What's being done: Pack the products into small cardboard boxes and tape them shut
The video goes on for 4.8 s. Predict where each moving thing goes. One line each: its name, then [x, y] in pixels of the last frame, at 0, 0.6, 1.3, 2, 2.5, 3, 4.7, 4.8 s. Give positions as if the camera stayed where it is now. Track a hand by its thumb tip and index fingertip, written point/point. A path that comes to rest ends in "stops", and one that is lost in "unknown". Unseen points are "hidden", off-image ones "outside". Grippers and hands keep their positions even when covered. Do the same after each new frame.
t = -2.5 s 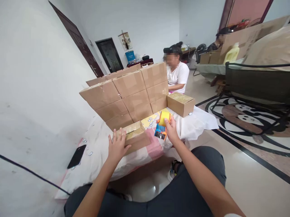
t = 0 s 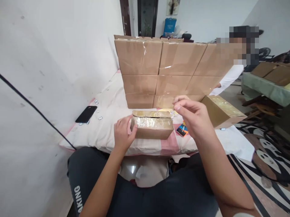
small cardboard box: [152, 124] [149, 123] [149, 123] [151, 123] [191, 115] [244, 133] [241, 133] [236, 130]
small cardboard box: [223, 112] [223, 112] [223, 112] [223, 112] [223, 112] [223, 112] hidden [228, 87]
strip of clear tape: [173, 110] [156, 117] [154, 117] [156, 118] hidden hidden hidden hidden
left hand: [136, 124]/[133, 116] [151, 134]/[154, 129] [153, 136]/[157, 131] [152, 136]/[153, 126] [164, 151]/[168, 142] [163, 148]/[166, 141] unknown
right hand: [175, 105]/[175, 111] [158, 115]/[157, 115] [158, 116]/[161, 118] [166, 116]/[164, 115] [201, 135]/[223, 122] [234, 145]/[277, 154] [238, 142]/[279, 148] [236, 139]/[272, 142]

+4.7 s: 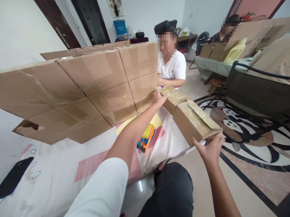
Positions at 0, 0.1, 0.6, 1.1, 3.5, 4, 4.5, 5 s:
small cardboard box: [196, 123] [192, 121] [177, 104] hidden hidden hidden hidden hidden
small cardboard box: [34, 132] [34, 132] [34, 132] [34, 132] [82, 160] [82, 162] [73, 173] [73, 168]
pink and white pack of wet wipes: hidden hidden hidden hidden [66, 128] outside [69, 166] [66, 168]
right hand: [191, 138]/[222, 131] [189, 135]/[216, 126] [174, 116]/[194, 107] unknown

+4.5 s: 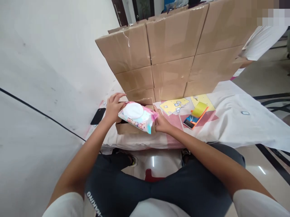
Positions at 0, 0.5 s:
left hand: [126, 103]/[125, 108] [132, 110]/[127, 109]

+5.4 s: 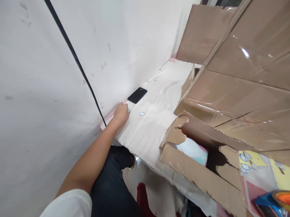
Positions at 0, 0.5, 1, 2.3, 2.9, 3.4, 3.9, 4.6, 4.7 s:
orange and blue tape dispenser with yellow roll: [276, 204] [276, 204] [276, 204] outside outside outside outside [275, 196] [282, 198]
small cardboard box: [204, 166] [204, 166] [204, 166] [206, 157] [199, 154] stops
left hand: [125, 111]/[128, 108] [177, 84]/[174, 95] [176, 95]/[171, 105] [200, 160]/[193, 149] outside unknown

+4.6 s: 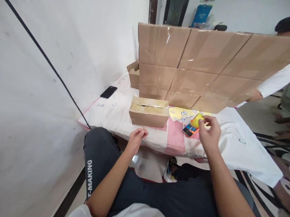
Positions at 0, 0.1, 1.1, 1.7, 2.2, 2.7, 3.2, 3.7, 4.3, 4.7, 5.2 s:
strip of clear tape: hidden hidden [151, 140] [150, 142] [145, 139] [171, 133] [153, 148] [158, 149] [153, 145] [157, 144] [166, 128]
left hand: [145, 130]/[147, 135] [147, 132]/[149, 137] [151, 141]/[153, 142] [145, 135]/[149, 144] [140, 132]/[142, 141] [139, 138]/[137, 143] [152, 148]/[154, 148] [139, 131]/[141, 136] [152, 148]/[155, 142] [152, 142]/[156, 144] [151, 142]/[149, 148]
right hand: [201, 121]/[201, 119] [186, 125]/[185, 123] [155, 142]/[152, 140] [155, 141]/[153, 143] [151, 137]/[149, 140] [181, 127]/[176, 126] [156, 149]/[153, 147] [162, 152]/[162, 151] [155, 142]/[155, 146] [161, 142]/[161, 145] [169, 127]/[170, 126]

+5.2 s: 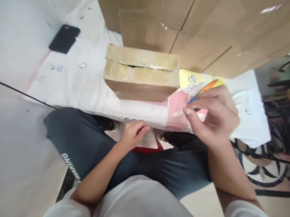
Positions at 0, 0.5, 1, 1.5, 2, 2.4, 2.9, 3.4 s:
small cardboard box: [142, 74] [142, 74] [134, 74] [141, 77] [138, 75] stops
strip of clear tape: [178, 113] [157, 70] [136, 71] [148, 62] [125, 73] [115, 84] [153, 117] [163, 116]
left hand: [149, 128]/[146, 133] [181, 106]/[176, 102] [145, 93]/[148, 85] [145, 96]/[148, 89] [128, 84]/[118, 61] [105, 90]/[103, 71] [155, 121]/[152, 100] [166, 116]/[160, 100]
right hand: [185, 113]/[188, 111] [159, 60]/[165, 62] [138, 65]/[143, 68] [147, 49]/[155, 53] [131, 71]/[136, 66] [133, 84]/[122, 77] [158, 129]/[157, 117] [175, 118]/[179, 104]

